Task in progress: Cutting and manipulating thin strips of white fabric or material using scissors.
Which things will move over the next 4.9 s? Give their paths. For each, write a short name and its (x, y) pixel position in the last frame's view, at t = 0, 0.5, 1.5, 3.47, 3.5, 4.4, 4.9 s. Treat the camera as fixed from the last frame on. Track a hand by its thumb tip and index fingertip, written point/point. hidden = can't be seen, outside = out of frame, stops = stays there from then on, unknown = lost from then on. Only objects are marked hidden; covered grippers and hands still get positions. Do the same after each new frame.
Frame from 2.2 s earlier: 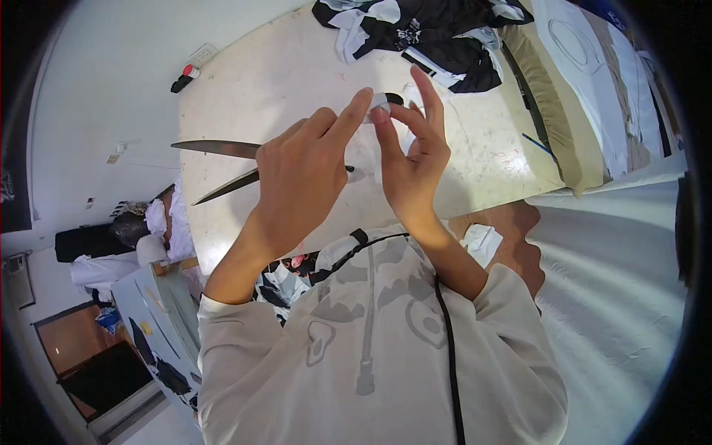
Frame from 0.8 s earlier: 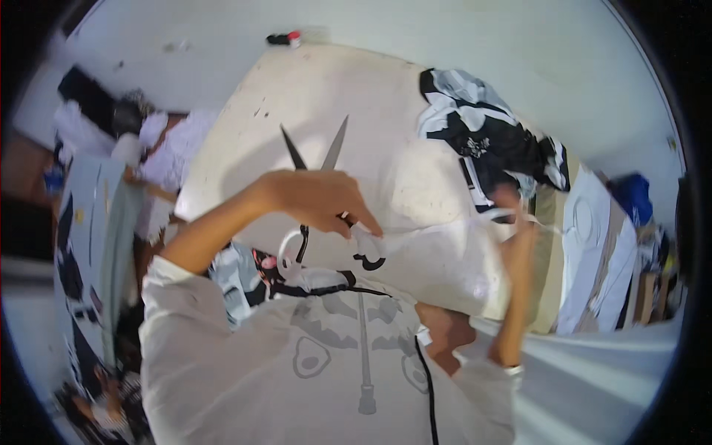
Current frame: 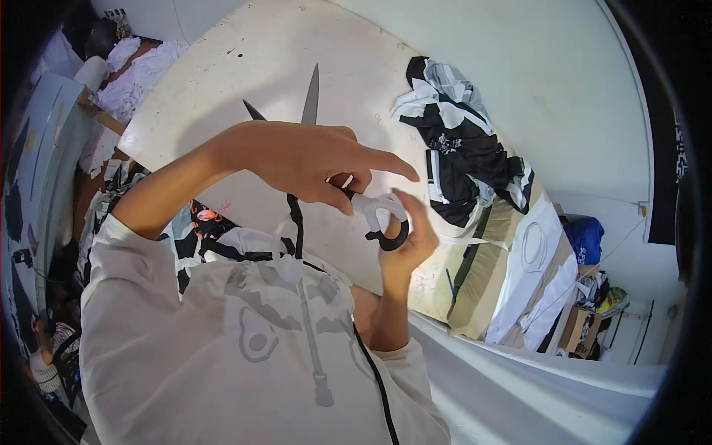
large black-handled scissors: (303, 150) (295, 163) (321, 182) (305, 142) (305, 140) (310, 109) (326, 142)
long white fabric strip: (428, 236) (424, 235) (434, 231) (436, 207) (435, 207) (410, 190) (433, 159)
left hand: (348, 211)/(407, 188) (344, 209)/(388, 196) (372, 199)/(414, 184) (371, 150)/(411, 122) (370, 147)/(410, 119) (384, 118)/(430, 94) (395, 146)/(444, 120)
right hand: (396, 204)/(399, 193) (371, 221)/(371, 209) (399, 198)/(402, 188) (439, 235)/(439, 228) (437, 233)/(437, 227) (429, 223)/(459, 214) (427, 181)/(441, 178)

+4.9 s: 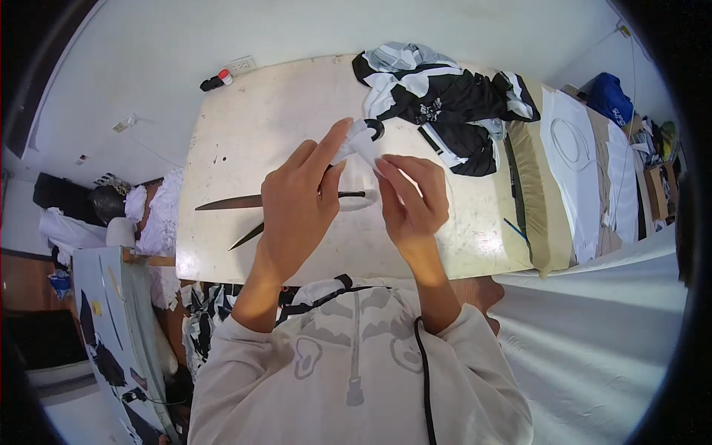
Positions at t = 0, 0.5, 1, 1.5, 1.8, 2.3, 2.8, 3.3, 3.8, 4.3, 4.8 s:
large black-handled scissors: (280, 202) (315, 216) (315, 217) (314, 224) (318, 226) (303, 212) (265, 213) (278, 211) (283, 211) (267, 205) (280, 208)
long white fabric strip: (369, 154) (414, 186) (402, 207) (375, 192) (375, 189) (379, 186) (464, 176) (377, 181) (361, 163) (362, 165) (350, 156)
left hand: (336, 167)/(347, 121) (364, 217)/(396, 185) (360, 232)/(390, 202) (356, 211)/(374, 175) (358, 209)/(378, 178) (340, 196)/(352, 164) (304, 191)/(311, 157) (324, 189)/(337, 147) (337, 180)/(349, 139) (314, 172)/(319, 128) (334, 177)/(345, 130)
right hand: (386, 171)/(385, 163) (429, 171)/(435, 158) (406, 195)/(401, 191) (385, 217)/(394, 191) (377, 192)/(376, 187) (408, 196)/(396, 203) (607, 184)/(599, 179) (354, 196)/(385, 155) (357, 173)/(381, 154) (384, 185)/(387, 176) (374, 171)/(371, 149)

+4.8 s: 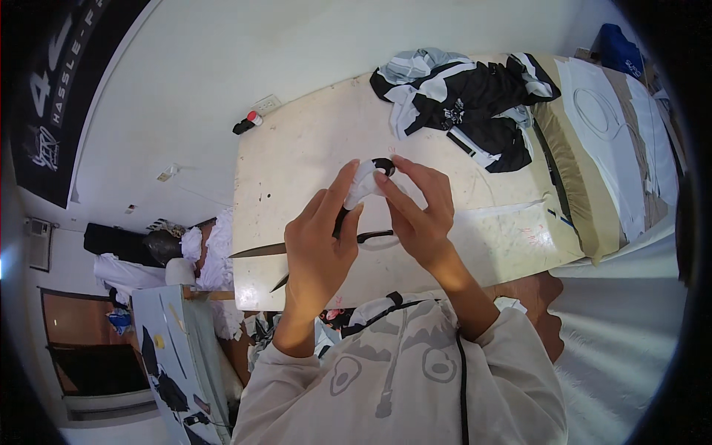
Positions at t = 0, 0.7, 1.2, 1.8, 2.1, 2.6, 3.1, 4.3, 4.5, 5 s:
large black-handled scissors: (307, 245) (314, 239) (332, 242) (335, 249) (346, 251) (342, 248) (316, 242) (348, 254) (340, 255) (339, 253)
long white fabric strip: (365, 185) (400, 200) (405, 215) (406, 222) (396, 192) (386, 195) (391, 205) (447, 171) (425, 206) (430, 184)
left hand: (354, 207)/(351, 163) (359, 217)/(367, 186) (381, 232)/(393, 204) (379, 227)/(380, 192) (381, 220)/(382, 187) (374, 217)/(376, 184) (345, 208)/(342, 170) (410, 252)/(393, 261) (378, 224)/(365, 248) (363, 203)/(375, 212)
right hand: (393, 193)/(382, 175) (434, 211)/(419, 200) (409, 198)/(404, 202) (419, 216)/(416, 201) (392, 211)/(391, 190) (395, 199)/(393, 189) (426, 232)/(406, 230) (550, 78)/(556, 70) (449, 174)/(440, 149) (395, 225)/(386, 216)

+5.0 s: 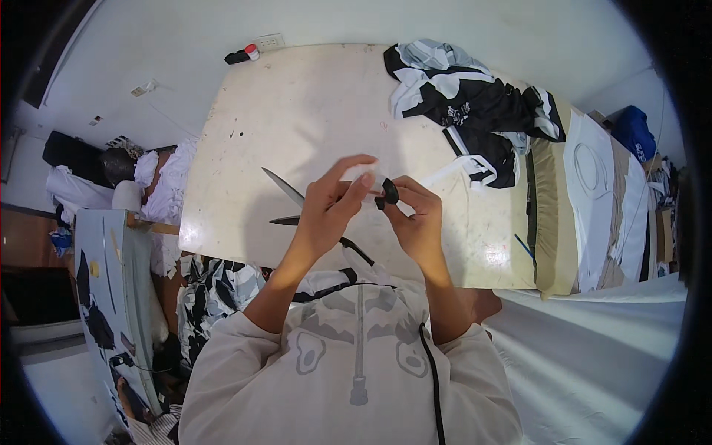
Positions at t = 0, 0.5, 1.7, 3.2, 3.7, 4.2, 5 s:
large black-handled scissors: (318, 217) (320, 216) (316, 215) (306, 217) (304, 222) (307, 221) (311, 221)
long white fabric strip: (436, 176) (443, 167) (370, 174) (448, 177) (360, 180) (363, 186) (355, 176)
left hand: (364, 171)/(369, 184) (359, 165)/(366, 164) (345, 159)/(357, 155) (350, 216)/(352, 215) (348, 177)/(354, 192) (358, 184)/(367, 180) (345, 175)/(349, 173)
right hand: (383, 203)/(378, 191) (377, 192)/(385, 162) (380, 195)/(375, 205) (515, 127)/(514, 128) (363, 208)/(364, 172) (357, 212)/(345, 175) (354, 199)/(359, 184)

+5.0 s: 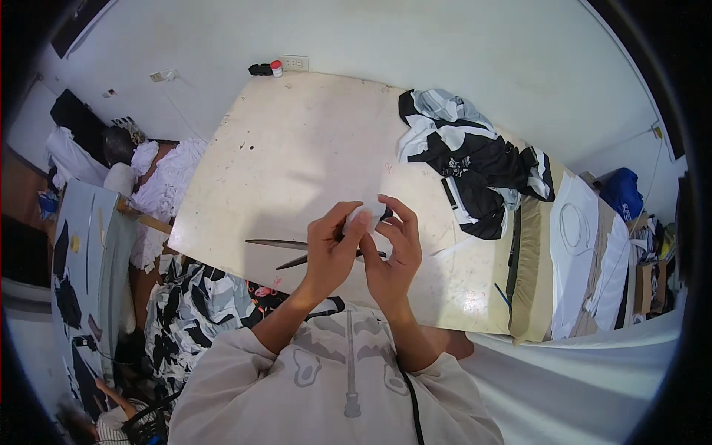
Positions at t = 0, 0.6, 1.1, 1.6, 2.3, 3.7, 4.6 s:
large black-handled scissors: (323, 247) (301, 233) (288, 233) (308, 241) (320, 250) (334, 259) (334, 261)
long white fabric strip: (369, 214) (392, 233) (465, 242) (449, 243) (364, 224) (367, 217) (370, 228)
left hand: (361, 212)/(364, 211) (339, 192)/(343, 191) (341, 225)/(340, 227) (353, 266)/(350, 260) (368, 218)/(359, 236) (368, 213)/(363, 233) (372, 226)/(368, 230)
right hand: (364, 234)/(373, 222) (449, 269)/(422, 281) (610, 234)/(602, 262) (561, 209)/(551, 199) (368, 250)/(378, 227) (369, 237)/(375, 224) (390, 230)/(390, 226)

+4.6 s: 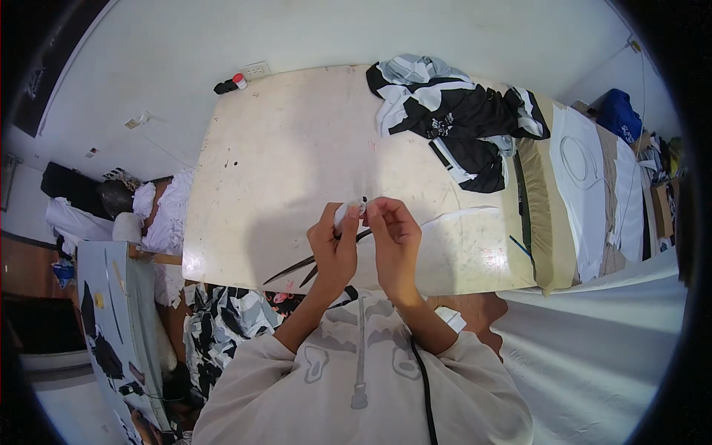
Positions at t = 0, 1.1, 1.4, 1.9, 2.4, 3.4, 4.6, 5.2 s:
long white fabric strip: (352, 211) (360, 214) (363, 213) (343, 214) (336, 206) (343, 205) (356, 210) (406, 211)
left hand: (353, 209)/(352, 214) (357, 216)/(353, 205) (353, 217)/(351, 208) (345, 211)/(346, 213) (333, 204)/(339, 214) (342, 200)/(347, 216) (358, 201)/(361, 223) (373, 206)/(378, 226)
right hand: (372, 209)/(371, 204) (379, 217)/(375, 209) (383, 217)/(383, 204) (352, 236)/(351, 228) (360, 236)/(357, 223) (360, 220)/(360, 213) (388, 223)/(375, 210) (415, 204)/(422, 195)

